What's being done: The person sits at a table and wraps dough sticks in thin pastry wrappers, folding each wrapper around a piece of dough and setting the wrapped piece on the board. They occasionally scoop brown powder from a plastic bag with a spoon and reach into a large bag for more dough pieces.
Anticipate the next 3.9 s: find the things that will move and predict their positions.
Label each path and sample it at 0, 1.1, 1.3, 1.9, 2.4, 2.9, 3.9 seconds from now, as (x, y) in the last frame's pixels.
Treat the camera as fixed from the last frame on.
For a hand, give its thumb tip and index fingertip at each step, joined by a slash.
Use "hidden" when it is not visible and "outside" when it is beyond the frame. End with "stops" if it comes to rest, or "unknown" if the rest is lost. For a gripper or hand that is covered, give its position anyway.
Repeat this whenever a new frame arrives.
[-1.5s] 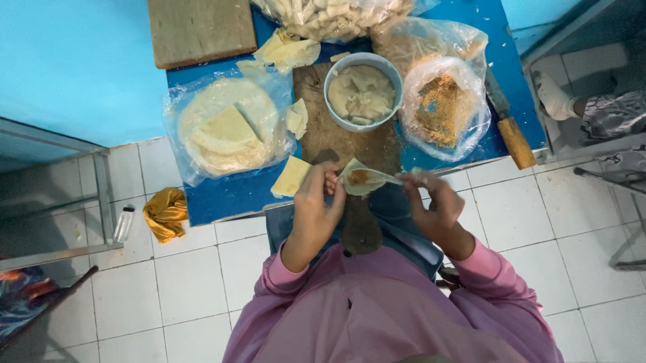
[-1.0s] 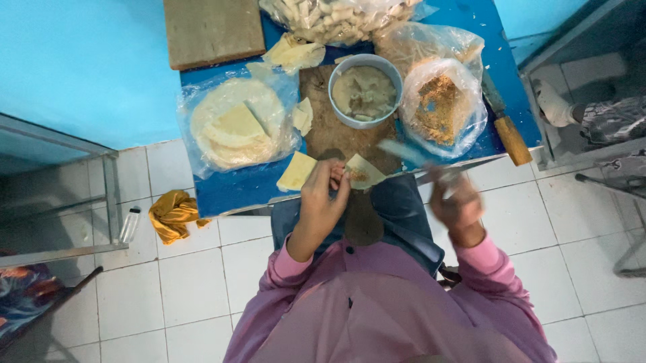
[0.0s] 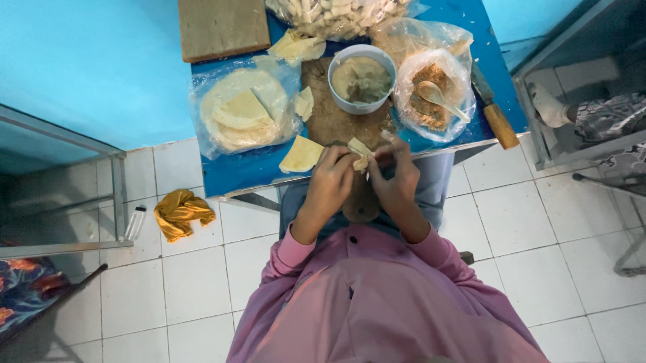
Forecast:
thin pastry wrapper piece: (360, 153) (357, 145) (355, 145) (355, 143) (356, 143) (353, 137) hidden
left hand: (351, 166)/(356, 157) (352, 160)/(352, 154) (350, 157)/(350, 154) (349, 159)/(351, 153) (348, 148)/(351, 144) (345, 142)/(347, 137) (314, 153)/(312, 148)
right hand: (370, 157)/(386, 142) (363, 167)/(364, 143) (362, 156)/(361, 130) (363, 154)/(357, 125) (362, 146)/(357, 122) (361, 143)/(357, 117) (339, 137)/(336, 115)

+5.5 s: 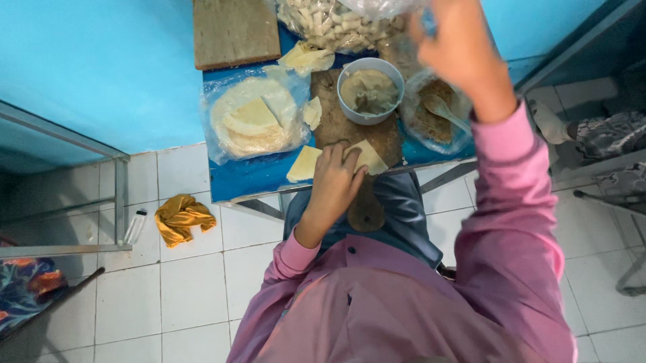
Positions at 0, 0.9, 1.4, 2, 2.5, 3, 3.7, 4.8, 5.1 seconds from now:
white plastic spoon: (446, 113) (446, 113) (446, 113) (444, 114) (446, 109) (447, 121) (380, 158) (447, 122) (447, 122)
left hand: (366, 169)/(359, 149) (361, 173)/(353, 154) (360, 175)/(352, 156) (348, 163)/(342, 158) (342, 157)/(339, 154) (341, 166)/(338, 157) (342, 165)/(340, 154) (351, 172)/(352, 164) (354, 173)/(354, 166)
right hand: (416, 57)/(398, 40) (391, 146)/(382, 124) (370, 166)/(365, 143) (458, 124)/(464, 107) (453, 111)/(457, 105) (467, 127)/(481, 114) (399, 164)/(404, 156) (379, 167)/(385, 148) (373, 166)/(382, 139)

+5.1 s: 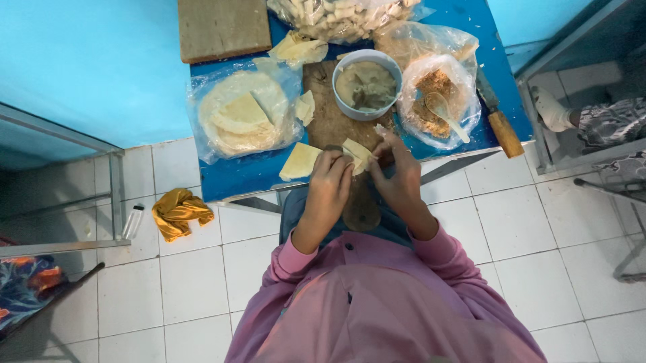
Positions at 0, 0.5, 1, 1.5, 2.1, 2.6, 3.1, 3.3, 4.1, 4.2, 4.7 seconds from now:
small stack of cut pastry wrappers: (300, 161) (300, 161) (300, 161) (300, 161) (300, 161) (300, 161) (300, 161) (300, 161) (312, 156) (312, 154) (310, 151)
thin pastry wrapper piece: (357, 155) (351, 149) (351, 150) (351, 149) (349, 147) (349, 147) (348, 148) (346, 146) (385, 17) hidden hidden
left hand: (350, 168)/(350, 160) (350, 169)/(351, 158) (351, 172)/(351, 161) (345, 163)/(348, 158) (348, 166)/(348, 160) (345, 158)/(347, 154) (341, 156)/(343, 150) (338, 151)/(340, 139) (321, 166)/(315, 157) (319, 164)/(315, 160) (314, 159)/(311, 157)
right hand: (370, 160)/(378, 132) (358, 173)/(365, 145) (360, 168)/(358, 144) (361, 161)/(355, 133) (358, 163)/(347, 133) (356, 158)/(349, 133) (354, 153)/(347, 131) (360, 156)/(348, 128) (403, 58)/(409, 24) (401, 49)/(424, 14) (329, 156)/(317, 141)

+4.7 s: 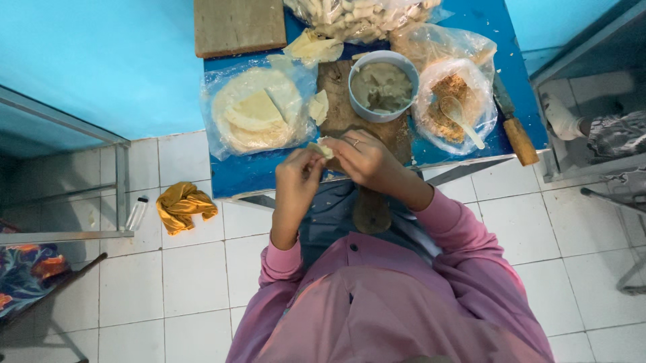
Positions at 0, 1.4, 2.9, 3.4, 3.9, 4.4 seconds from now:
small stack of cut pastry wrappers: (321, 150) (280, 154) (312, 160) stops
thin pastry wrapper piece: hidden (317, 159) (371, 162) stops
left hand: (323, 159)/(320, 156) (266, 147)/(270, 145) (353, 177)/(360, 167) (352, 177)/(357, 167) (347, 179)/(351, 164) (351, 176)/(351, 169)
right hand: (338, 156)/(327, 141) (344, 160)/(331, 133) (385, 160)/(383, 138) (376, 169)/(369, 148) (461, 130)/(474, 110) (476, 118)/(485, 107)

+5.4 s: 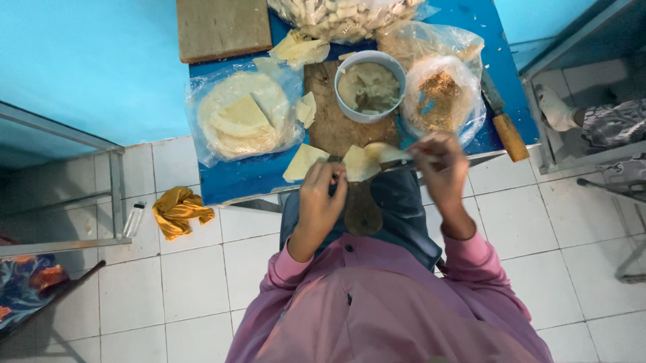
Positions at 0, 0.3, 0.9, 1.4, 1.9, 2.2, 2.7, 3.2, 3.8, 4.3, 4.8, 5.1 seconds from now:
white plastic spoon: (394, 154) (376, 161) (374, 166) (451, 107) (448, 110) (440, 104) (448, 111) stops
left hand: (342, 176)/(341, 169) (343, 175)/(342, 168) (343, 174)/(343, 167) (343, 175)/(342, 165) (343, 176)/(342, 166) (343, 176)/(343, 166) (349, 171)/(349, 162) (346, 174)/(346, 165) (345, 174)/(345, 165) (347, 175)/(347, 164) (351, 171)/(350, 159) (353, 170)/(356, 160)
right hand: (417, 151)/(429, 142) (397, 163)/(405, 156) (398, 178)/(398, 180) (457, 117)/(479, 106) (360, 177)/(361, 163) (426, 123)/(436, 107) (375, 163)/(384, 140) (442, 133)/(450, 109) (387, 153)/(393, 140) (380, 157)/(378, 142) (377, 164)/(385, 133) (373, 162)/(387, 127)

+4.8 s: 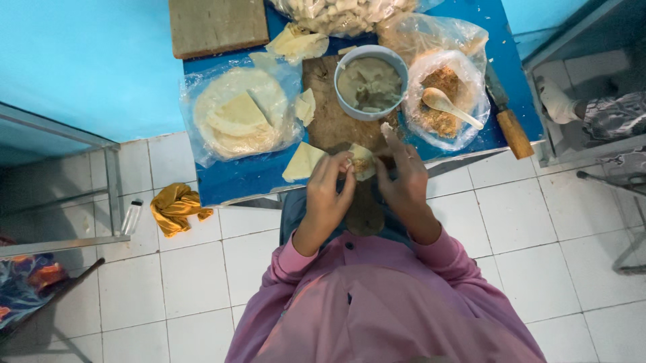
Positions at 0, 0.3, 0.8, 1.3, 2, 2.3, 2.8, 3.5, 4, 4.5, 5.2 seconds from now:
small stack of cut pastry wrappers: (303, 161) (303, 161) (303, 161) (303, 161) (303, 161) (303, 161) (303, 161) (303, 161) (318, 159) (318, 153) (326, 163)
thin pastry wrapper piece: (361, 162) (361, 161) (357, 153) (358, 154) (357, 156) (356, 150) (356, 150) (352, 150) (345, 141) hidden hidden
left hand: (351, 168)/(350, 156) (353, 167)/(356, 157) (354, 173)/(356, 164) (356, 175)/(358, 165) (353, 168)/(354, 160) (355, 170)/(355, 162) (350, 161)/(352, 157) (346, 159)/(347, 153) (317, 156)/(317, 145) (323, 160)/(322, 155) (328, 163)/(326, 158)
right hand: (378, 161)/(386, 129) (373, 159)/(387, 123) (365, 169)/(383, 143) (374, 179)/(370, 151) (369, 163)/(367, 129) (367, 167)/(359, 139) (365, 159)/(356, 131) (362, 154)/(353, 133) (359, 153)/(337, 120) unknown

